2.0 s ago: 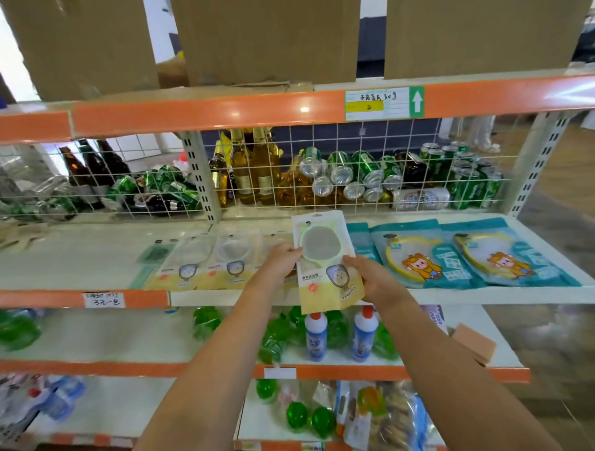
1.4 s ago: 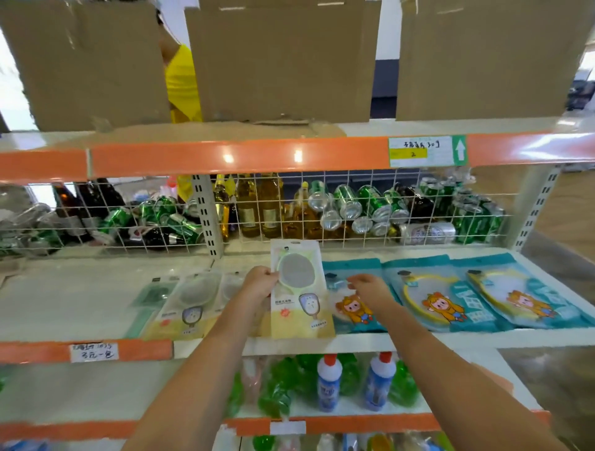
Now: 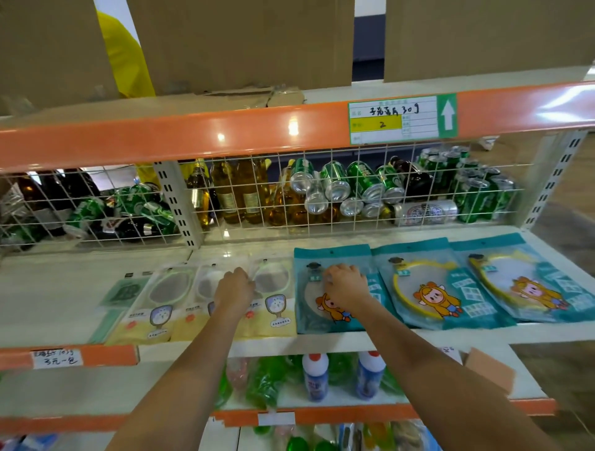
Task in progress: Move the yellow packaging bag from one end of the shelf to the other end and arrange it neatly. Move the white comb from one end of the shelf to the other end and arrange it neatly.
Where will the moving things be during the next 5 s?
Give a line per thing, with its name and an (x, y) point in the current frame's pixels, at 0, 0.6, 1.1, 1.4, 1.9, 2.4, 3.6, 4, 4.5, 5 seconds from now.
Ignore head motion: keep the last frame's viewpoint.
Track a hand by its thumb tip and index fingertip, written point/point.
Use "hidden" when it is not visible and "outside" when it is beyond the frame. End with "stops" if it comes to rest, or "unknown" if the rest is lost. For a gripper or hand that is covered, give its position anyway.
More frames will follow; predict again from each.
left hand: (250, 279)/(243, 278) (245, 281)/(238, 277) (172, 324)/(159, 315) (62, 372)/(44, 358) outside outside outside outside outside outside
right hand: (327, 276)/(328, 271) (315, 277)/(317, 268) (202, 308)/(202, 296) (86, 354)/(93, 338) outside outside outside outside outside outside

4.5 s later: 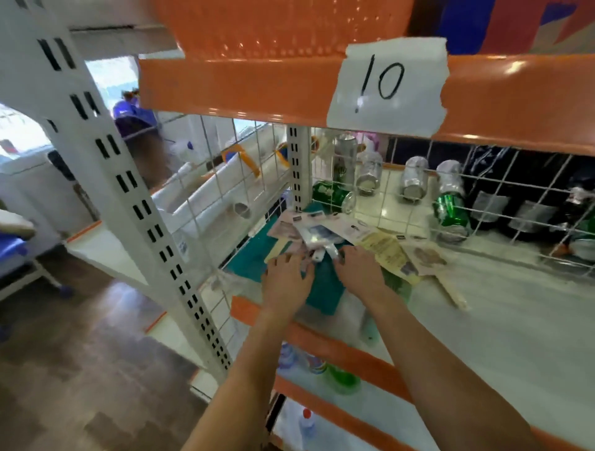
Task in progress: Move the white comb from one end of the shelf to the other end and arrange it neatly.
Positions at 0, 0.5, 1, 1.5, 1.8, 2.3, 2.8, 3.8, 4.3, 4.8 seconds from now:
white comb with blue-label card: (316, 234) (316, 234) (317, 240) (315, 234) (371, 233) (509, 332) outside hidden hidden hidden
left hand: (311, 260)/(301, 255) (305, 259)/(299, 250) (304, 258)/(298, 251) (306, 267)/(296, 252) (341, 256)/(339, 238) (455, 326)/(456, 307) outside unknown
right hand: (335, 256)/(343, 257) (327, 248)/(326, 252) (319, 250)/(320, 256) (322, 249)/(319, 253) (369, 253)/(370, 253) (499, 359)/(502, 364) outside unknown

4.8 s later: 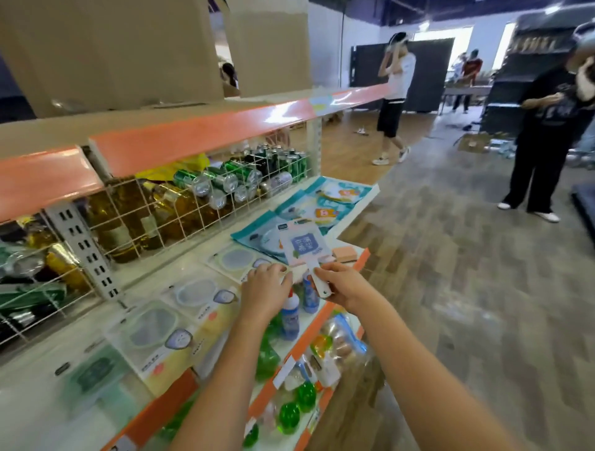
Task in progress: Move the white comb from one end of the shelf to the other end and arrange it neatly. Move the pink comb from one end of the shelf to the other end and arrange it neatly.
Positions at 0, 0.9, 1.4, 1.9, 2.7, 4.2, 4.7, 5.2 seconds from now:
white comb with blue-label card: (306, 248) (159, 301) (76, 346) (42, 372) (29, 426) (19, 432) stops
left hand: (288, 271)/(283, 271) (143, 329)/(136, 330) (53, 365)/(53, 374) (6, 398)/(20, 397) outside outside unknown
right hand: (313, 271)/(315, 272) (176, 320)/(174, 321) (97, 373)/(100, 371) (94, 372)/(91, 373) (113, 352)/(107, 348) (19, 425)/(8, 420) outside unknown

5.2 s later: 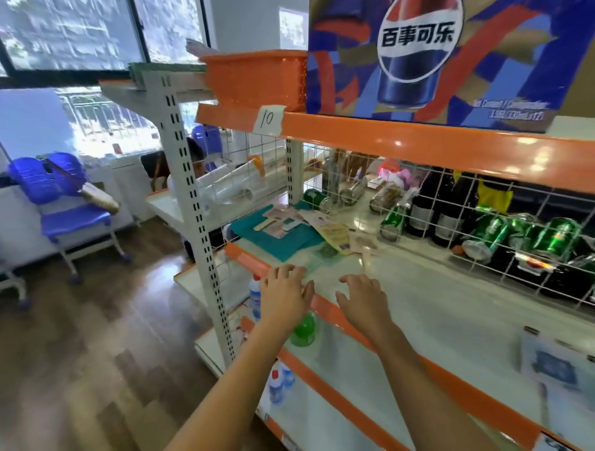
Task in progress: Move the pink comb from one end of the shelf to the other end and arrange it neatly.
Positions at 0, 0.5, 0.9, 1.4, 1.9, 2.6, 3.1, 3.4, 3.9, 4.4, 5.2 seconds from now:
pinkish-beige comb with brown-label card: (363, 245) (363, 245) (363, 245) (363, 245) (357, 246) (382, 258) (486, 325) outside outside hidden outside
left hand: (310, 278)/(305, 264) (316, 246)/(312, 241) (340, 240)/(336, 238) (333, 249)/(335, 240) (331, 250)/(335, 244) (367, 265)/(371, 268) (436, 321)/(440, 326) (533, 414)/(521, 415) outside outside outside
right hand: (338, 287)/(341, 274) (350, 255)/(356, 249) (362, 254)/(374, 251) (363, 256)/(374, 257) (353, 254)/(357, 261) (383, 273)/(378, 271) (475, 350)/(479, 353) outside outside unknown

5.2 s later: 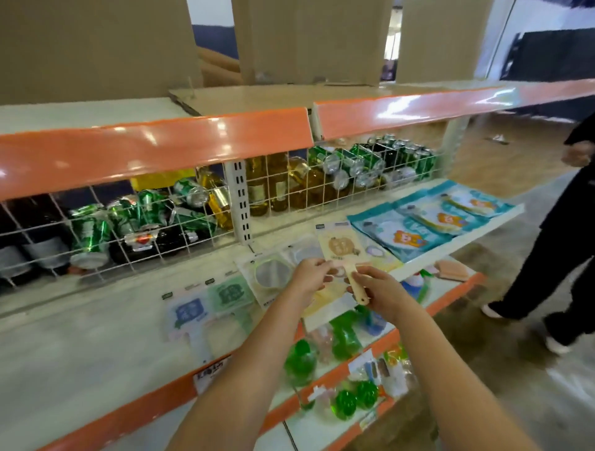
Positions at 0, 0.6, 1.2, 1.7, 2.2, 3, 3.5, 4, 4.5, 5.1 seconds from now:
pinkish-beige comb with brown-label card: (343, 251) (255, 269) (152, 310) (141, 329) stops
left hand: (331, 263)/(337, 267) (241, 280)/(248, 281) (123, 328)/(138, 327) (112, 346)/(125, 354) (113, 348)/(102, 357) (78, 369)/(51, 348) outside outside outside outside
right hand: (352, 274)/(349, 271) (296, 268)/(291, 273) (222, 286)/(218, 288) (217, 295)/(211, 292) (216, 300)/(214, 298) (118, 338)/(119, 307) outside outside outside outside

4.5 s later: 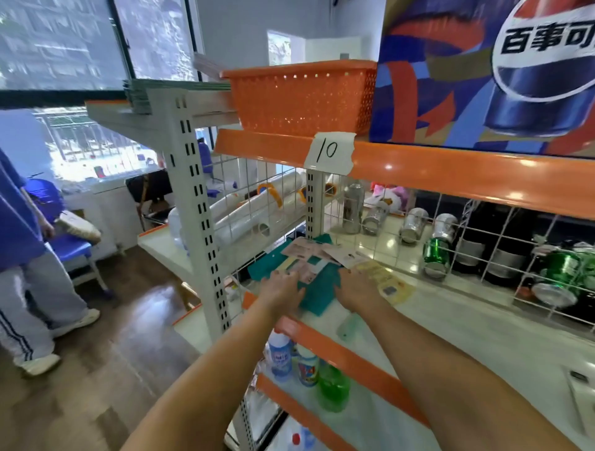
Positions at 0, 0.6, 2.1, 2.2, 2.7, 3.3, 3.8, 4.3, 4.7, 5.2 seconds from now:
white-handled comb with pink card: (322, 257) (322, 257) (319, 249) (318, 248) (320, 251) (312, 261) (310, 281) (375, 294) (471, 334) outside
left hand: (303, 285)/(296, 280) (307, 245)/(303, 242) (304, 257)/(303, 260) (304, 257)/(303, 259) (308, 260)/(306, 253) (302, 265)/(302, 255) (288, 297)/(289, 292) (344, 302)/(348, 291) (427, 332)/(433, 321) outside
right hand: (336, 282)/(341, 274) (327, 245)/(336, 240) (322, 262)/(321, 264) (321, 261)/(317, 263) (321, 264)/(317, 265) (311, 270)/(308, 270) (309, 305)/(302, 304) (368, 324)/(365, 322) (455, 368)/(450, 366) outside

